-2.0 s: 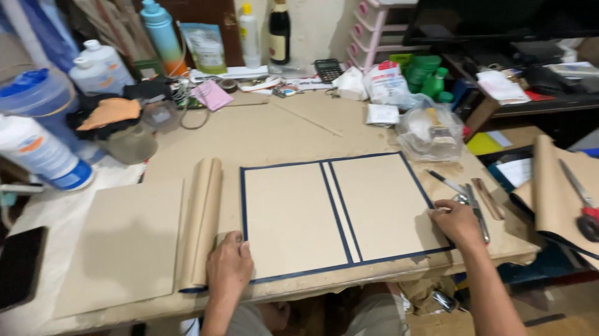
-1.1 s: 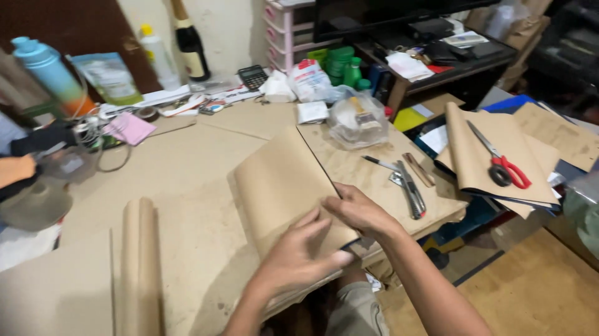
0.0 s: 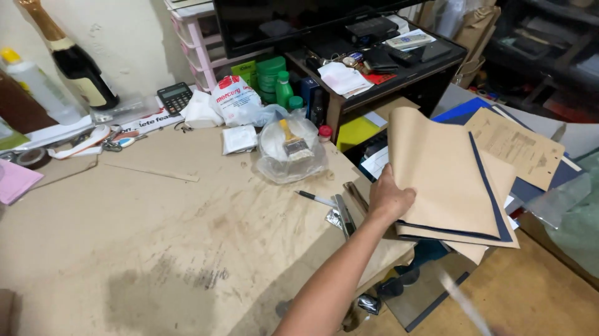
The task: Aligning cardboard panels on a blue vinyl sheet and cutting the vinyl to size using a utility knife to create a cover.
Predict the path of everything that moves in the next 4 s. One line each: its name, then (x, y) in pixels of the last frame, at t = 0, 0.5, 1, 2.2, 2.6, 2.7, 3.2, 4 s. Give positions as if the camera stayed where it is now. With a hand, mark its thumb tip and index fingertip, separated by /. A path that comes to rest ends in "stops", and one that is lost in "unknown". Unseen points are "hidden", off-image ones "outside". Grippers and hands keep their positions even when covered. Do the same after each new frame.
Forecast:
cut vinyl cover with cardboard panels: (442, 177) (411, 174) hidden hidden hidden hidden hidden hidden
roll of blue vinyl with brown backing: (6, 313) (6, 313) outside (167, 277) (133, 300) outside (68, 322) (68, 322)
left hand: (412, 191)/(390, 166) (411, 232)/(396, 195) outside outside outside outside outside outside

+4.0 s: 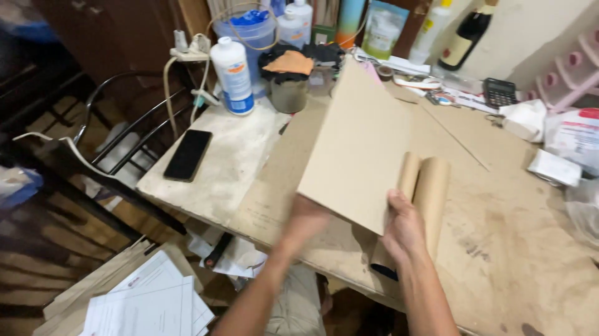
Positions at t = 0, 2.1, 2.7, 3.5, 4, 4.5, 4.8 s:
roll of blue vinyl with brown backing: (423, 201) (384, 223) (417, 234) (412, 232) (429, 236) (442, 235) (444, 236)
cardboard panel: (360, 149) (495, 257) (506, 263) (395, 220) stops
left hand: (325, 202)/(326, 190) (354, 236)/(359, 221) (452, 281)/(445, 262) (305, 224)/(309, 201) (323, 223)/(324, 204) (450, 298)/(453, 288) (454, 302)/(457, 288)
right hand: (390, 193)/(384, 186) (560, 297)/(563, 291) (562, 294)/(570, 292) (434, 263)/(450, 248) (475, 270)/(478, 258) (563, 306)/(565, 303) (569, 315)/(568, 311)

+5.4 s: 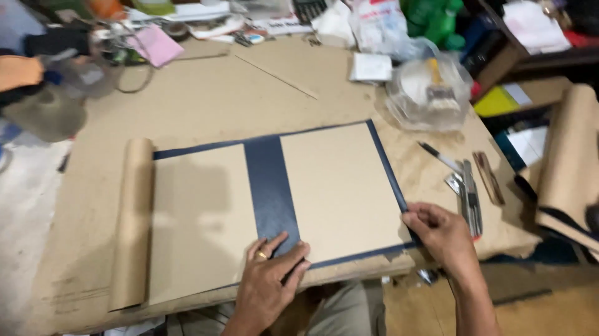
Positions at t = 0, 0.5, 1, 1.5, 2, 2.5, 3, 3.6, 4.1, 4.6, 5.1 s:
roll of blue vinyl with brown backing: (271, 205) (273, 204) (274, 203) (277, 203) (276, 200) (276, 199) (276, 200) (278, 200) (273, 202) (278, 200) (288, 203)
cardboard panel: (342, 191) (341, 189) (346, 189) (348, 193) (348, 190) (351, 188) (352, 187) (353, 186) (348, 185) (347, 185) (366, 182)
left hand: (306, 263)/(307, 246) (308, 265)/(309, 246) (309, 264)/(309, 248) (310, 260)/(313, 249) (311, 260)/(313, 241) (309, 262)/(313, 246) (308, 263)/(312, 250) (309, 265)/(312, 253) (308, 269)/(308, 255) (204, 256)/(193, 237) (147, 273)/(155, 250)
right hand: (405, 216)/(406, 209) (407, 218)/(407, 208) (409, 219)/(410, 211) (411, 215)/(412, 208) (411, 215)/(411, 207) (410, 213)/(412, 211) (410, 215)/(413, 209) (414, 215)/(416, 206) (405, 222)/(409, 211) (412, 205)/(410, 203) (424, 201)/(425, 192)

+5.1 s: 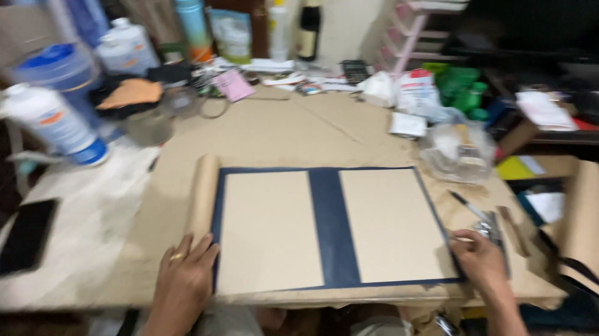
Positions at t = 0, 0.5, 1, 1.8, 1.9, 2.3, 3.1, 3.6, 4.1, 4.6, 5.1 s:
roll of blue vinyl with brown backing: (332, 227) (327, 227) (320, 220) (332, 223) (332, 223) (331, 222) (333, 224) stops
thin cardboard spine strip: (329, 119) (329, 119) (330, 117) (337, 228) (337, 228) (345, 224) (350, 226) stops
left hand: (207, 268)/(216, 248) (225, 287)/(223, 268) (173, 268)/(178, 242) (345, 259)/(338, 224) (353, 275)/(344, 227) (355, 279)/(349, 225) (360, 280)/(357, 228) (361, 278)/(357, 227) (356, 279)/(355, 227) (356, 278)/(355, 227) (361, 276)/(357, 227)
right hand: (452, 244)/(453, 237) (397, 194)/(396, 192) (363, 143)/(359, 136) (397, 269)/(402, 255) (432, 257)/(432, 251) (466, 259)/(464, 254) (460, 255)/(460, 257) (464, 261)/(465, 255) stops

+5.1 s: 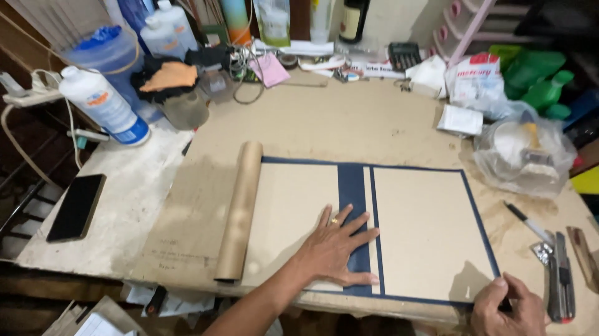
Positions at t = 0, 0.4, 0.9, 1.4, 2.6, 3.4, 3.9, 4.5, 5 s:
roll of blue vinyl with brown backing: (355, 226) (355, 225) (354, 222) (356, 222) (341, 219) stops
cardboard panel: (294, 224) (294, 224) (294, 224) (297, 223) (311, 219) stops
left hand: (376, 283)/(380, 230) (376, 284)/(380, 230) (374, 283)/(379, 229) (315, 252)/(311, 213) (260, 253)/(260, 232) (248, 271)/(251, 249) (248, 270)/(250, 248) (248, 268)/(252, 250) (249, 270)/(254, 250)
right hand: (499, 281)/(504, 276) (499, 279)/(503, 276) (507, 281)/(506, 273) (501, 288)/(498, 276) (350, 302)/(368, 271) (383, 321)/(388, 294) (384, 309)/(386, 286) (384, 299)/(389, 280) (364, 311)/(368, 286)

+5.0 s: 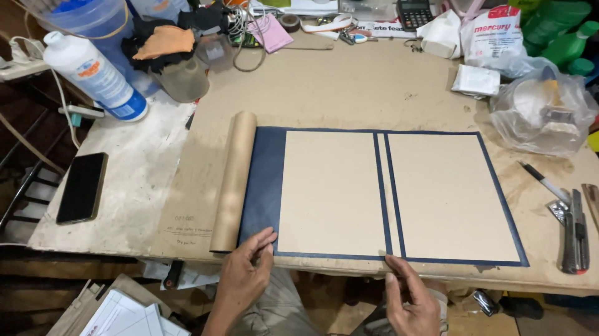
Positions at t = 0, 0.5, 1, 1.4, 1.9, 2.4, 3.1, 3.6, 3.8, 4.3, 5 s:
roll of blue vinyl with brown backing: (363, 191) (363, 191) (363, 191) (363, 191) (363, 191) (359, 196) (363, 192) (363, 187) (365, 189) (365, 190) (344, 188)
grey utility knife with red end: (576, 233) (576, 233) (576, 233) (576, 233) (576, 233) (576, 233) (576, 233) (513, 243) (484, 248) (397, 261) (261, 134)
left hand: (271, 247)/(273, 227) (268, 248)/(277, 232) (281, 254)/(277, 235) (282, 250)/(276, 231) (278, 253)/(274, 234) (252, 222)/(244, 197) (238, 201)/(234, 180) (252, 192)/(246, 173) (253, 181)/(253, 165) (261, 155)/(273, 153) (270, 144)/(284, 127)
right hand: (388, 280)/(390, 257) (384, 280)/(388, 256) (388, 279)/(388, 257) (405, 268)/(408, 247) (407, 273)/(410, 252) (517, 227)/(520, 219) (523, 216)/(525, 198) unknown

